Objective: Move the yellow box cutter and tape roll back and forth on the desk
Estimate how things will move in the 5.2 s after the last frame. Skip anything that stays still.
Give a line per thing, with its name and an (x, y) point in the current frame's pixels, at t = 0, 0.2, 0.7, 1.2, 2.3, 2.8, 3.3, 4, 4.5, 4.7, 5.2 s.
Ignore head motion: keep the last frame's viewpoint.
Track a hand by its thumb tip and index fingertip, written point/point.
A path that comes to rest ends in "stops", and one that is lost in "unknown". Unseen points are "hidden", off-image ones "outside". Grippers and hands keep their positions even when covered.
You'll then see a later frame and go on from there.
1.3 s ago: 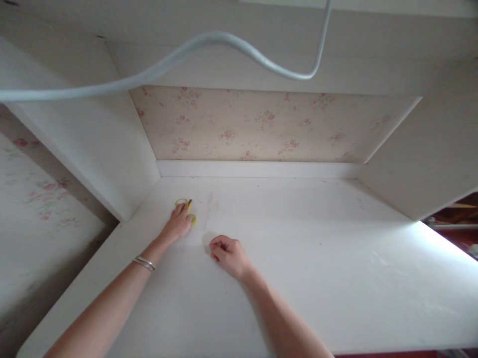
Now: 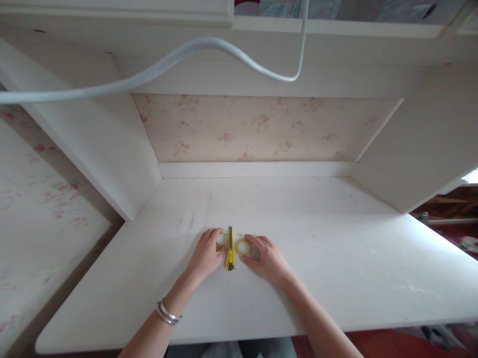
yellow box cutter: (230, 250) (230, 250) (230, 250) (230, 250) (230, 250) (230, 250) (230, 250) (230, 250) (230, 248) (233, 247) (294, 237)
yellow tape roll: (242, 248) (243, 248) (242, 248) (244, 248) (246, 248) (248, 247) (249, 246) (295, 234) (313, 237) stops
small pale yellow tape roll: (221, 239) (221, 237) (241, 244) (242, 244) (245, 245) hidden hidden hidden (307, 234) stops
left hand: (223, 245)/(225, 232) (225, 243)/(224, 228) (239, 255)/(244, 231) (217, 235)/(221, 227) (220, 233)/(223, 230) (220, 234)/(224, 231) (220, 234)/(224, 231) (221, 235)/(225, 232) (227, 240)/(223, 243) (238, 251)/(228, 256) (299, 246)/(290, 248)
right hand: (246, 258)/(244, 237) (245, 259)/(245, 237) (246, 260)/(246, 235) (239, 254)/(242, 235) (245, 257)/(243, 235) (248, 256)/(246, 231) (248, 256)/(245, 232) (291, 236)/(299, 223) (308, 239)/(321, 226) (324, 244)/(333, 236) (336, 247)/(337, 245)

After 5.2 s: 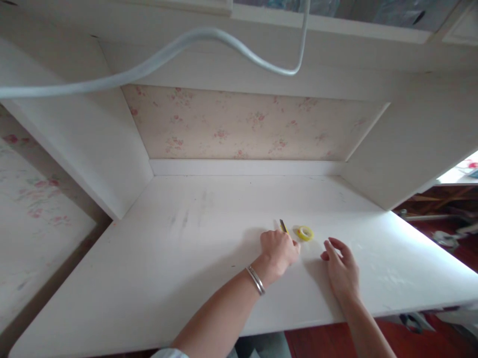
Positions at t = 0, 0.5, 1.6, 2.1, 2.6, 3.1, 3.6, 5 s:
left hand: (292, 243)/(284, 245) (278, 238)/(268, 250) (232, 228)/(237, 240) (231, 228)/(237, 243) stops
right hand: (327, 243)/(327, 241) (323, 246)/(322, 245) (224, 226)/(226, 243) stops

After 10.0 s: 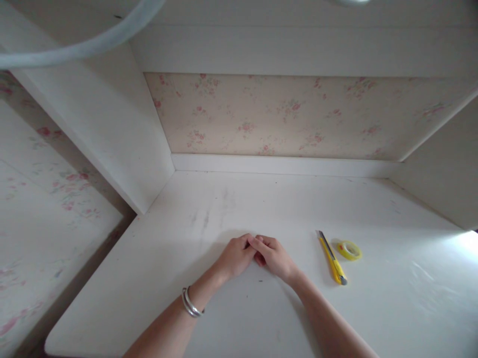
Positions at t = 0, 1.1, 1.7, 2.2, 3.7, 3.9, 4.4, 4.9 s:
yellow box cutter: (333, 259) (333, 259) (333, 259) (333, 259) (212, 218) (196, 210) (173, 204) (182, 200)
yellow tape roll: (351, 251) (351, 251) (351, 251) (351, 251) (342, 250) (323, 247) (228, 236) (240, 234)
small pale yellow tape roll: (342, 246) (342, 246) (342, 246) (342, 246) hidden hidden hidden (236, 233)
left hand: (260, 238)/(262, 257) (261, 239)/(261, 258) (261, 239)/(263, 257) (263, 244)/(257, 258) (209, 226)/(211, 221) (194, 218)/(196, 215) (190, 221)/(194, 209) (244, 241)/(243, 220)
right hand: (251, 237)/(257, 257) (251, 237)/(258, 257) (251, 237)/(257, 256) (303, 243)/(303, 248) (336, 247)/(333, 238) (317, 243)/(315, 234) (235, 230)/(234, 221) (247, 227)/(242, 223)

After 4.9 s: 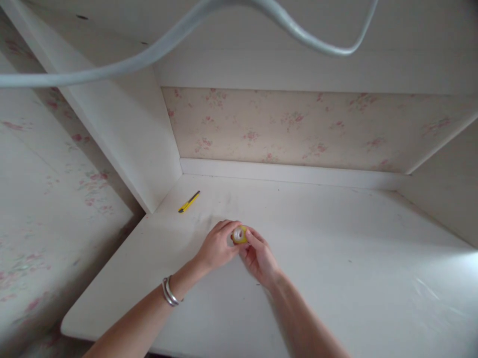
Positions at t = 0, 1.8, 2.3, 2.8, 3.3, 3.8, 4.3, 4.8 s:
yellow box cutter: (189, 202) (194, 197) (195, 195) (198, 188) (193, 192) stops
yellow tape roll: (240, 236) (193, 209) (192, 207) (197, 198) stops
small pale yellow tape roll: (236, 235) (196, 191) (195, 189) (198, 182) stops
left hand: (244, 244)/(244, 224) (192, 209)/(198, 192) (193, 205)/(198, 189) (198, 194)/(202, 183) (252, 232)/(257, 231) (254, 232)/(261, 239) (253, 232)/(258, 243) (251, 232)/(258, 242)
right hand: (248, 231)/(243, 227) (245, 227)/(240, 230) (245, 226)/(239, 230) (246, 226)/(240, 230) (245, 236)/(244, 241) (246, 237)/(246, 248) (246, 236)/(245, 246) (245, 236)/(237, 248)

